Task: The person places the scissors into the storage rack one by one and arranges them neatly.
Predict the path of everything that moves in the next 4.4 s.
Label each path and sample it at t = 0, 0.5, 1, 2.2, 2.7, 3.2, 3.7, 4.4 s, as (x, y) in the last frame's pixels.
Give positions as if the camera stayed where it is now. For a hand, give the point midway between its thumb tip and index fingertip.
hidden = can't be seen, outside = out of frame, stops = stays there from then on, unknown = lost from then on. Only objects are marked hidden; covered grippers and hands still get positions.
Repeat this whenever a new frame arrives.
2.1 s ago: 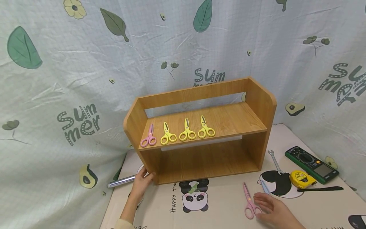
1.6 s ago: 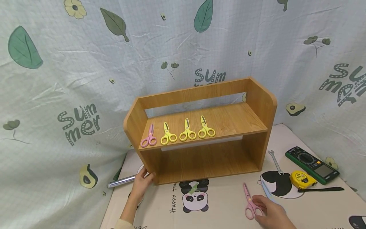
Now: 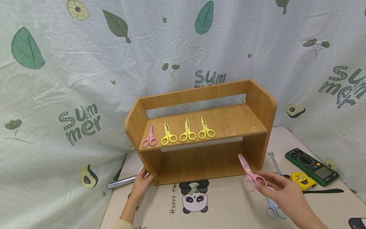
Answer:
pink scissors: (250, 175) (243, 144) (230, 121) (224, 125) stops
right hand: (253, 177) (245, 147) (229, 123) (223, 130) (225, 131) (235, 136) (260, 171) (271, 207)

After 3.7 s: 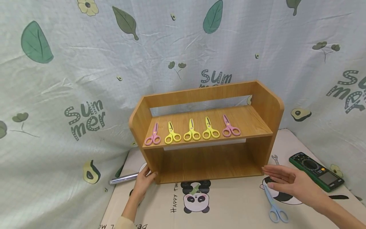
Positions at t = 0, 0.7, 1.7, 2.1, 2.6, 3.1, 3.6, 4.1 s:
light blue scissors: (274, 206) (274, 206) (275, 206) (275, 206) (275, 205) (278, 189) (272, 160) (256, 129)
right hand: (264, 174) (274, 210) (272, 214) (273, 212) (274, 210) (277, 192) (275, 162) (259, 131)

